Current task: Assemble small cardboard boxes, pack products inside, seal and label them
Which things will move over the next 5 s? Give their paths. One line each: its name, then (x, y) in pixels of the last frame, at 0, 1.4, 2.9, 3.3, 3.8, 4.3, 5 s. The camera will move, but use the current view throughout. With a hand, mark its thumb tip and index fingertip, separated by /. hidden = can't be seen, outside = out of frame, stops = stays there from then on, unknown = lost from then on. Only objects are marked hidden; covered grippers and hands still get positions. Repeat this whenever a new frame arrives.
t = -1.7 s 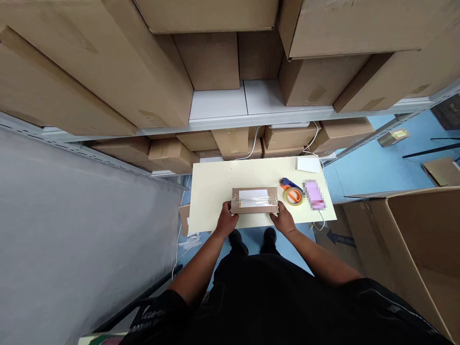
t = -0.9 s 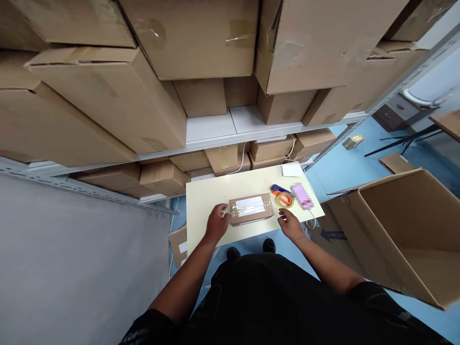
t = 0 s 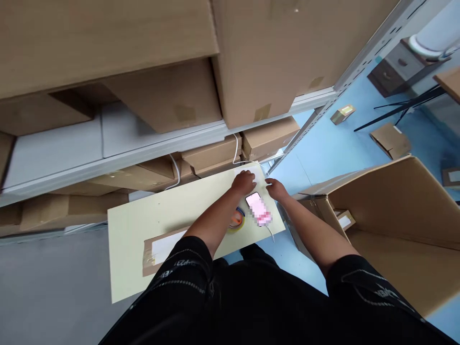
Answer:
left hand: (255, 184)/(255, 182) (251, 172)/(251, 176) (237, 175)/(235, 172) (236, 173)/(235, 174) (239, 174)/(241, 176) (252, 182)/(253, 182) (248, 182)/(251, 171)
right hand: (266, 186)/(264, 180) (260, 183)/(257, 175) (256, 183)/(255, 173) (256, 183)/(255, 173) (256, 182)/(257, 172) (261, 172)/(258, 179) (274, 178)/(273, 180)

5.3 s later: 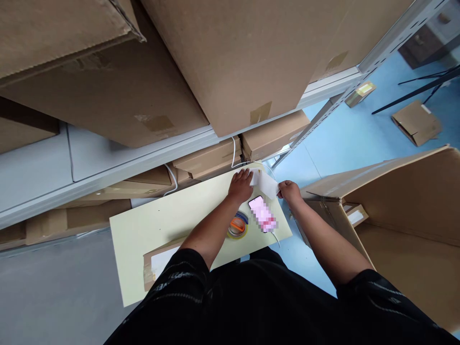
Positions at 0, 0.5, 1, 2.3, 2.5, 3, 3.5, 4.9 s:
white adhesive label: (268, 184) (270, 180) (294, 192) (194, 240) (153, 278) outside outside outside
left hand: (252, 187)/(254, 172) (256, 188)/(259, 169) (255, 186)/(258, 169) (163, 251)/(170, 248) (111, 298)/(127, 288) outside outside outside
right hand: (280, 185)/(279, 188) (282, 180)/(283, 182) (303, 189)/(305, 192) (213, 234)/(221, 222) (180, 267)/(193, 258) outside outside outside

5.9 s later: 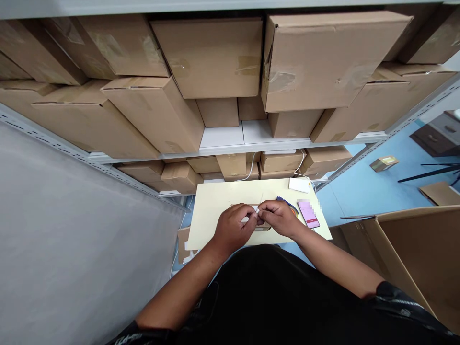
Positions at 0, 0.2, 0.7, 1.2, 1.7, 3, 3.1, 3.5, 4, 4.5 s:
white adhesive label: (252, 214) (252, 215) (253, 217) (256, 207) (255, 210) (251, 209) (253, 207) (254, 198) (251, 211) (254, 212)
left hand: (253, 214)/(256, 219) (253, 215)/(256, 220) (254, 217)/(256, 222) (255, 216)/(257, 222) (256, 215)/(257, 219) (236, 202)/(236, 205) (238, 203)/(237, 206) (244, 206)/(244, 209) (246, 212)/(249, 213) (246, 211)/(246, 212)
right hand: (257, 213)/(259, 218) (257, 214)/(258, 218) (259, 217)/(260, 222) (261, 215)/(260, 217) (261, 213)/(261, 215) (261, 206)/(264, 193) (259, 208)/(263, 193) (250, 215)/(250, 210) (253, 214)/(247, 210) (253, 214)/(250, 214)

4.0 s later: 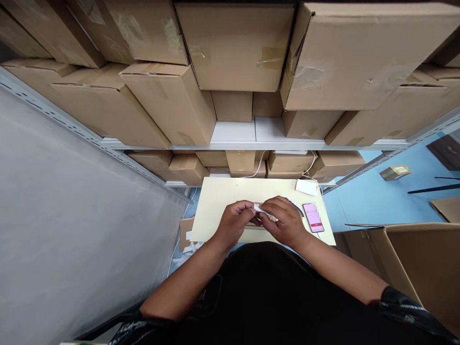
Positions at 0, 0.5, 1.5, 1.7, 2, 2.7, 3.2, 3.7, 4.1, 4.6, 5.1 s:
white adhesive label: (261, 210) (264, 212) (260, 207) (260, 207) (260, 210) (245, 214) (236, 212) (230, 211) (239, 205) (257, 208) (249, 217)
translucent label backing paper: hidden hidden hidden hidden hidden (223, 221) (194, 228) (172, 232) hidden hidden hidden
left hand: (256, 211)/(258, 212) (256, 209)/(256, 210) (255, 204)/(255, 208) (256, 204)/(256, 208) (256, 208)/(256, 212) (207, 228)/(207, 229) unknown
right hand: (262, 214)/(258, 209) (263, 214)/(260, 214) (259, 212)/(256, 212) (259, 209)/(258, 209) (262, 204)/(261, 209) (257, 201)/(258, 205) (241, 205)/(243, 209) (241, 207)/(241, 212) (248, 201)/(248, 205) (266, 204)/(266, 207) (259, 219)/(260, 224)

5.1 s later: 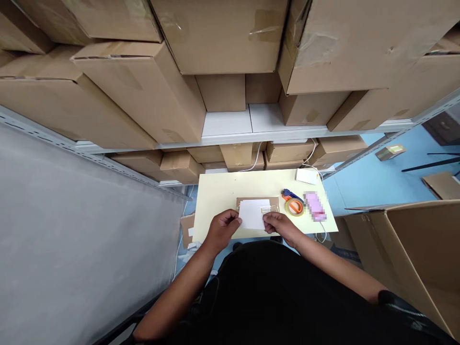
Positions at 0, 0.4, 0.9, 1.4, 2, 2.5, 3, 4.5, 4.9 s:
small taped cardboard box: (257, 211) (257, 211) (257, 211) (257, 211) (257, 211) (257, 211) (257, 211) (255, 210) (247, 208)
white adhesive label: (253, 217) (248, 207) (263, 205) (263, 202) (259, 203) (258, 203) (259, 203) (256, 211) (246, 217)
left hand: (241, 219)/(239, 223) (239, 211)/(237, 217) (248, 210)/(246, 215) (245, 210)/(244, 216) (244, 211)/(244, 216) (244, 212)/(242, 211) (252, 213)/(257, 205) (238, 230)/(237, 212) (227, 227)/(223, 209)
right hand: (263, 218)/(265, 222) (268, 213)/(272, 217) (265, 214)/(268, 219) (271, 204)/(276, 211) (270, 206)/(271, 210) (271, 207)/(271, 206) (264, 212)/(261, 202) (276, 230)/(272, 212) (272, 229)/(269, 207)

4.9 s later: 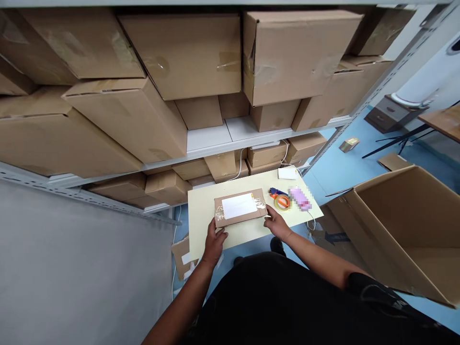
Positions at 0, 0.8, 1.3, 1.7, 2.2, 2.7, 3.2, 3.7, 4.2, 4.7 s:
small taped cardboard box: (240, 207) (304, 194) (365, 195) (399, 202) (419, 213) (406, 216) (419, 234) (419, 234) (419, 234) hidden
white adhesive label: (239, 205) (298, 190) (360, 192) (396, 200) (419, 211) (411, 213) (423, 233) (423, 233) (423, 233) hidden
left hand: (225, 232)/(218, 216) (298, 217)/(288, 198) (360, 202)/(355, 184) (390, 192)/(394, 181) (417, 201)/(422, 191) (412, 204)/(415, 191) (401, 203)/(403, 198) (403, 211)/(403, 204) (363, 233)/(357, 222) (328, 278)/(314, 264)
right hand: (266, 223)/(260, 204) (342, 218)/(333, 197) (407, 225)/(402, 205) (436, 229)/(440, 218) outside (456, 240)/outside (443, 233)/(439, 225) (424, 221)/(415, 214) (391, 217)/(380, 209) (346, 233)/(334, 225)

